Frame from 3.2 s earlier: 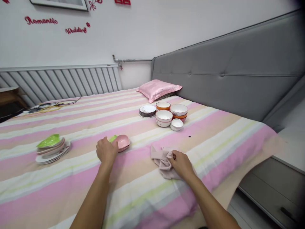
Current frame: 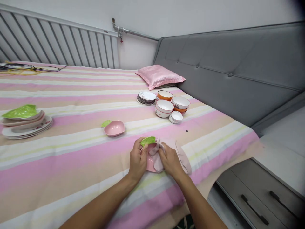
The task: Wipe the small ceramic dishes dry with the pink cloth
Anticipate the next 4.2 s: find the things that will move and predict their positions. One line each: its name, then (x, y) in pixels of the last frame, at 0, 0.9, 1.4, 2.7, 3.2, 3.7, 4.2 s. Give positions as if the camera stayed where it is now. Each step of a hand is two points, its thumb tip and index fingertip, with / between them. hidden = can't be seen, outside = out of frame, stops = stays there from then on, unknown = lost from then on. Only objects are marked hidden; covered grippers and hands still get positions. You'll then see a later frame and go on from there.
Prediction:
pink peach-shaped dish with green leaf: (151, 156) (157, 150) (153, 152) (152, 154) (153, 155) (151, 151) (152, 145)
left hand: (147, 145)/(146, 138) (154, 147)/(154, 139) (150, 155)/(155, 148) (150, 152)/(155, 148) (147, 151)/(153, 146) (146, 150)/(150, 145) (147, 151)/(148, 143)
right hand: (161, 148)/(157, 151) (171, 147)/(165, 145) (164, 152)/(158, 142) (163, 150)/(156, 142) (165, 149)/(161, 145) (165, 150)/(160, 145) (162, 150)/(159, 147)

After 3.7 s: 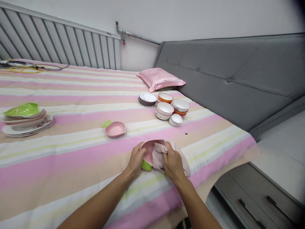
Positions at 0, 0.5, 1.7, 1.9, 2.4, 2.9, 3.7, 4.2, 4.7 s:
pink peach-shaped dish with green leaf: (152, 153) (153, 147) (153, 157) (153, 157) (155, 167) (156, 166) (156, 167) (156, 171) (156, 167)
pale pink cloth: (162, 156) (164, 156) (166, 155) (166, 154) (163, 151) (165, 149) (166, 149) (163, 152) (166, 158)
left hand: (148, 152)/(152, 146) (148, 152)/(149, 144) (152, 148)/(152, 152) (151, 148)/(152, 151) (155, 157)/(158, 158) (154, 159)/(158, 159) (154, 158)/(158, 159) (155, 161)/(163, 158) (154, 160)/(157, 163)
right hand: (166, 151)/(161, 147) (162, 152)/(160, 148) (167, 154)/(161, 148) (167, 154)/(160, 146) (162, 153)/(156, 149) (163, 149)/(157, 149) (161, 149)/(157, 149) (157, 155)/(154, 148) (161, 147)/(157, 148)

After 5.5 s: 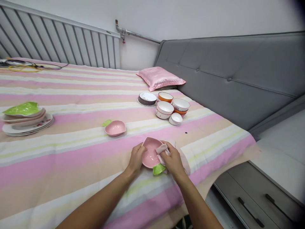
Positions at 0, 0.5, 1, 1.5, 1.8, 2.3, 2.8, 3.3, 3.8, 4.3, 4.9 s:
pink peach-shaped dish with green leaf: (152, 153) (152, 152) (153, 152) (152, 157) (152, 158) (153, 162) (153, 157) (151, 157) (152, 161) (151, 153) (150, 152)
pale pink cloth: (165, 151) (163, 161) (164, 161) (164, 159) (163, 157) (164, 159) (165, 160) (161, 160) stops
left hand: (147, 149)/(145, 151) (145, 150)/(147, 140) (147, 151)/(150, 141) (150, 153)/(154, 144) (150, 153)/(157, 147) (152, 155)/(158, 148) (149, 151)/(152, 148) (149, 151)/(151, 149) (153, 152)/(156, 150) (147, 149)/(149, 145) (146, 148)/(148, 143)
right hand: (161, 150)/(159, 142) (154, 155)/(157, 152) (156, 155)/(154, 152) (161, 150)/(160, 147) (164, 150)/(163, 143) (163, 150)/(163, 141) (160, 150)/(163, 151) (163, 146)/(159, 141) (161, 148)/(158, 141) (160, 148)/(159, 152) (158, 149)/(157, 154)

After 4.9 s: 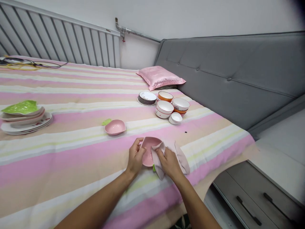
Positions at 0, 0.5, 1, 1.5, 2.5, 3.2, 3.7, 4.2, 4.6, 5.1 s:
pink peach-shaped dish with green leaf: (150, 151) (152, 159) (150, 167) (148, 151) (149, 164) (151, 147) (155, 149) (158, 152) (155, 146) (157, 147)
pale pink cloth: (161, 158) (163, 160) (163, 157) (160, 157) (163, 159) (163, 156) (167, 156) (167, 155) (165, 157) (172, 156)
left hand: (146, 147)/(148, 142) (150, 152)/(154, 150) (150, 156)/(151, 157) (144, 148)/(146, 142) (154, 154)/(158, 154) (149, 147)/(148, 145) unknown
right hand: (158, 148)/(157, 154) (160, 150)/(161, 153) (156, 152)/(158, 154) (155, 149)/(155, 156) (159, 151)/(162, 156) (160, 147)/(160, 145) (163, 144)/(165, 148) (165, 143)/(164, 144) (164, 145)/(165, 144) (179, 142)/(181, 143)

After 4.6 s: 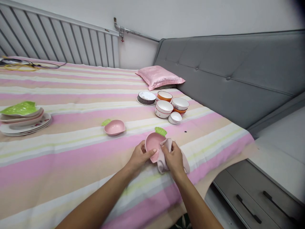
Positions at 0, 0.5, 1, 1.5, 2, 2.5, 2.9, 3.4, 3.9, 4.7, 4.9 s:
pink peach-shaped dish with green leaf: (155, 146) (157, 147) (155, 149) (155, 146) (154, 143) (152, 141) (153, 141) (150, 139) (146, 136) (141, 136) (145, 137)
pale pink cloth: (165, 156) (172, 156) (167, 151) (173, 149) (174, 151) (177, 153) (176, 154) (173, 153) (172, 152) (165, 153) (166, 152)
left hand: (157, 149)/(155, 143) (157, 150)/(154, 145) (160, 152)/(157, 149) (159, 151)/(155, 149) (156, 149)/(151, 146) (155, 147)/(151, 144) (155, 149)/(154, 143) (152, 145)/(147, 145) (146, 140)/(141, 144) (138, 136)/(138, 140) (144, 139)/(142, 140)
right hand: (164, 145)/(164, 144) (179, 142)/(180, 142) (161, 148)/(160, 140) (159, 152)/(150, 144) (160, 154)/(153, 156) (156, 155)/(151, 142) (154, 154)/(149, 141) (156, 160)/(148, 159) (158, 158)/(143, 146) (168, 148)/(164, 138) (171, 145)/(168, 136)

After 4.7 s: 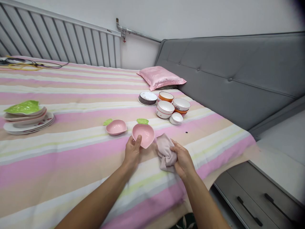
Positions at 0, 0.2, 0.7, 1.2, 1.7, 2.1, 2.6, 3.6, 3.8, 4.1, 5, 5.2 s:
pink peach-shaped dish with green leaf: (143, 135) (147, 137) (149, 139) (149, 138) (155, 141) (157, 146) (155, 150) (155, 151) stops
pale pink cloth: (166, 153) (168, 152) (163, 153) (167, 152) (164, 155) (165, 156) (166, 155) (173, 153) (172, 154) (171, 151) (177, 150) (173, 153)
left hand: (141, 136)/(140, 140) (146, 139)/(144, 139) (150, 141)/(148, 139) (150, 142)/(146, 138) (157, 150)/(150, 138) (158, 152)/(155, 141) (152, 147)/(152, 145) (149, 145)/(150, 149) (151, 145)/(152, 149) (148, 143)/(146, 150) stops
right hand: (170, 148)/(166, 138) (173, 145)/(169, 136) (165, 142)/(162, 138) (154, 148)/(157, 150) (157, 148)/(157, 151) (165, 144)/(163, 142) (167, 143)/(163, 141) (180, 137)/(173, 133) (178, 138)/(171, 133) (167, 145)/(175, 134) (185, 137)/(178, 134) (184, 137)/(170, 140)

